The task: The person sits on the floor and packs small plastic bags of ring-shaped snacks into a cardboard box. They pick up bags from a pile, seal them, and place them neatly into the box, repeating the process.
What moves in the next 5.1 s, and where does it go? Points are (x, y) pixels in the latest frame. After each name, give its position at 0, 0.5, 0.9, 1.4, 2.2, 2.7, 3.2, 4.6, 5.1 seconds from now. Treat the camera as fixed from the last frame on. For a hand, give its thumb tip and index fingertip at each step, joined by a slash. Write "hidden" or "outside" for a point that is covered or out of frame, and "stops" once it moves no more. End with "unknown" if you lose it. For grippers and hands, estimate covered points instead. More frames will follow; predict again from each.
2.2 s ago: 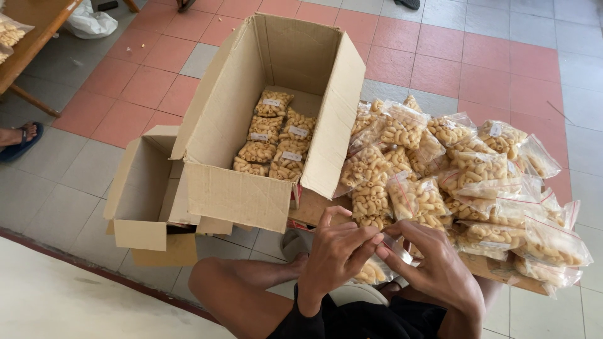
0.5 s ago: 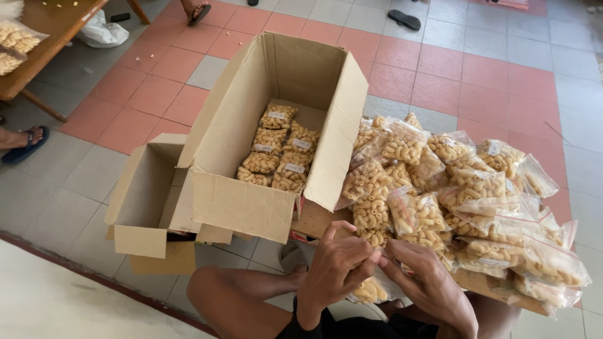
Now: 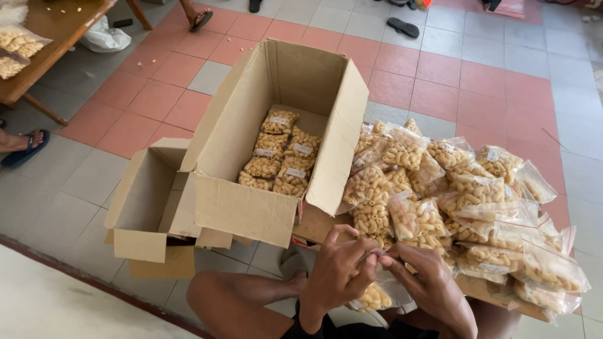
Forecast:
clear zip bag of ring-shaped snacks with white label: (377, 293) (379, 290) (381, 291) (369, 287) (376, 294) (375, 290) (373, 289) (368, 280) (368, 280)
left hand: (374, 255)/(379, 253) (381, 253)/(381, 256) (381, 256)/(377, 266) (370, 248)/(364, 260) (376, 253)/(376, 260) (373, 254)/(379, 255) (374, 255)/(377, 258) (365, 247)/(368, 250) (372, 245)/(372, 250)
right hand: (382, 263)/(383, 267) (383, 261)/(398, 273) (382, 264)/(401, 279) (366, 274)/(372, 260) (382, 259)/(385, 266) (382, 261)/(385, 263) (376, 270)/(382, 261) (374, 262)/(375, 251) (374, 256)/(382, 266)

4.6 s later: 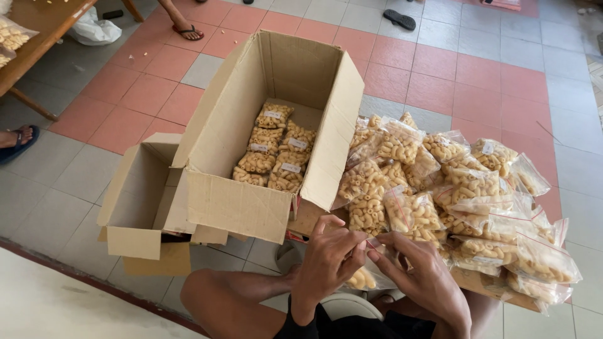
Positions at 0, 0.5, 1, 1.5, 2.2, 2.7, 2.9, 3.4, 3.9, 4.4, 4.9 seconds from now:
left hand: (363, 242)/(366, 245) (369, 240)/(370, 244) (366, 232)/(370, 234) (364, 224)/(357, 232) (370, 229)/(364, 241) (370, 229)/(362, 243) (367, 229)/(359, 242) (365, 231)/(366, 231) (368, 246)/(367, 243) (365, 241)/(367, 244) (362, 242)/(349, 258)
right hand: (371, 257)/(372, 245) (372, 250)/(380, 260) (374, 241)/(377, 248) (374, 235)/(370, 237) (375, 233)/(375, 240) (377, 234)/(378, 241) (375, 235)/(378, 242) (372, 239)/(375, 246) (374, 249)/(375, 253) (375, 253)/(384, 262) (361, 266)/(369, 272)

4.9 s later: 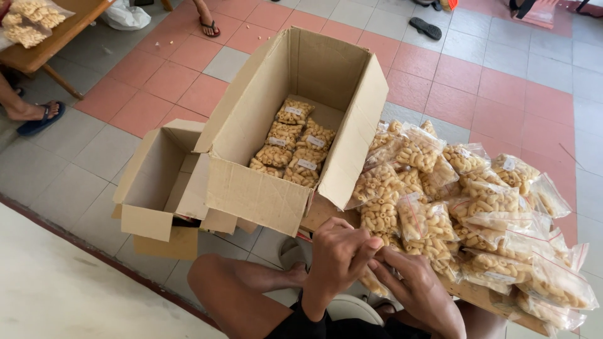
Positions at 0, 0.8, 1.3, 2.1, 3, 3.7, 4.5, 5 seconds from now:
clear zip bag of ring-shaped snacks with white label: (374, 279) (352, 280) (352, 281) (374, 269) (397, 277) (388, 291) (384, 295) (374, 291)
left hand: (376, 241)/(361, 256) (354, 231)/(341, 252) (340, 229)/(333, 253) (378, 245)/(353, 260) (398, 256)/(397, 256) (396, 253)/(387, 263) (396, 259)/(377, 268) (386, 254)/(371, 266)
right hand: (371, 266)/(377, 272) (358, 276)/(373, 285) (368, 292)/(383, 300) (380, 296)/(384, 260) (401, 265)/(406, 257) (399, 263)/(406, 267) (396, 269)/(405, 280) (390, 265)/(387, 270)

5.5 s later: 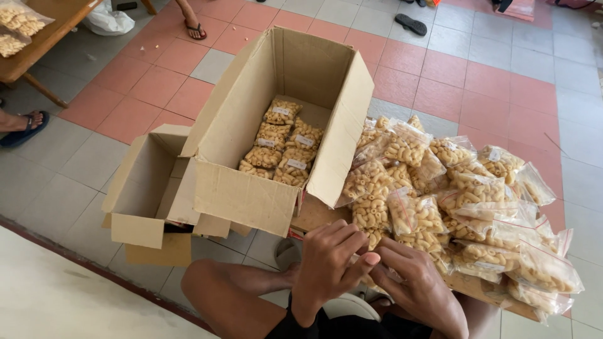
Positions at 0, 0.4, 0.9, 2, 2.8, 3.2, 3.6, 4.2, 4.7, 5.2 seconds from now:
clear zip bag of ring-shaped snacks with white label: (363, 278) (356, 297) (372, 292) (354, 285) (336, 283) (342, 291) (352, 288) (346, 264) (359, 281) (359, 285)
left hand: (377, 255)/(357, 256) (372, 254)/(349, 262) (331, 270)/(345, 256) (362, 242)/(345, 262) (328, 254)/(321, 272) (323, 253)/(318, 278) (332, 233)/(326, 268) (325, 235)/(335, 262) (376, 312)/(357, 266) (380, 306)/(351, 275)
right hand: (367, 265)/(385, 275) (358, 274)/(368, 280) (380, 281)/(402, 295) (360, 273)/(355, 251) (348, 297)/(365, 299) (362, 314)/(375, 317) (385, 311)/(395, 307) (350, 272)/(362, 265) (361, 268)/(387, 271) (353, 257)/(362, 269)

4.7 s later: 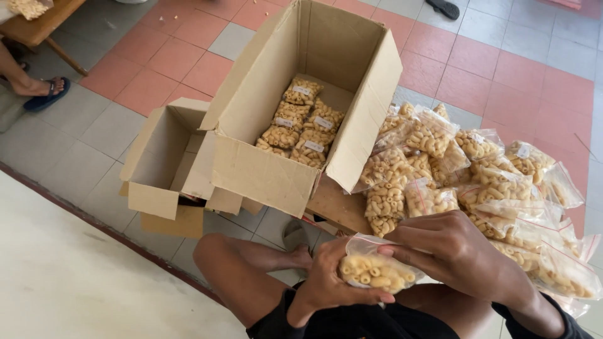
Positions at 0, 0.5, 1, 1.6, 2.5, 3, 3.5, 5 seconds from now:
clear zip bag of ring-shaped snacks with white label: (377, 268) (375, 272) (356, 261) (339, 254) (374, 240) (381, 231) (373, 233) (394, 235)
left hand: (391, 300)/(374, 254) (396, 295)/(368, 262) (353, 268)/(340, 258) (321, 257)/(325, 250) (357, 255)/(361, 218) (369, 233)/(363, 208) (348, 226)/(358, 214) (379, 228)/(373, 226)
right hand: (381, 256)/(407, 261) (371, 245)/(378, 257) (344, 237)/(342, 244) (329, 233)/(330, 201) (395, 270)/(386, 219) (381, 216)/(404, 233) (415, 223)/(380, 214) (447, 238)/(400, 208)

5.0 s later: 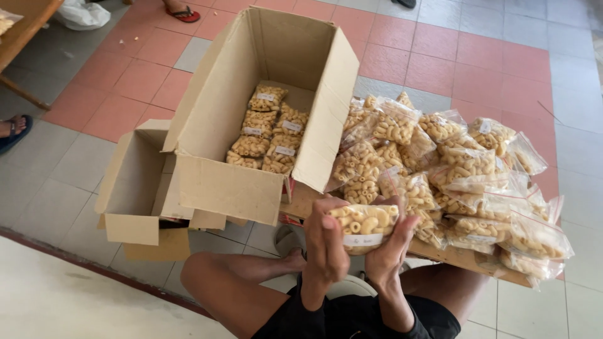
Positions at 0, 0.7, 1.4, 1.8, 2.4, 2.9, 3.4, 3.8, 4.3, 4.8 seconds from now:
clear zip bag of ring-shaped snacks with white label: (364, 226) (362, 216) (337, 214) (380, 196) (395, 113) (288, 44) (303, 88) (306, 95) (308, 98) (309, 99)
left hand: (348, 222)/(335, 222) (361, 218)/(347, 205) (334, 236)/(288, 194) (372, 231)/(342, 193) (283, 189)/(278, 176) (272, 179)/(266, 166) stops
right hand: (415, 221)/(370, 198) (397, 200)/(364, 195) (347, 243)/(353, 201) (412, 216)/(400, 174) (422, 121)/(403, 84) (288, 40)/(290, 12) (291, 92)/(294, 85) (292, 99)/(294, 82) (302, 100)/(311, 88) (313, 95)/(308, 87)

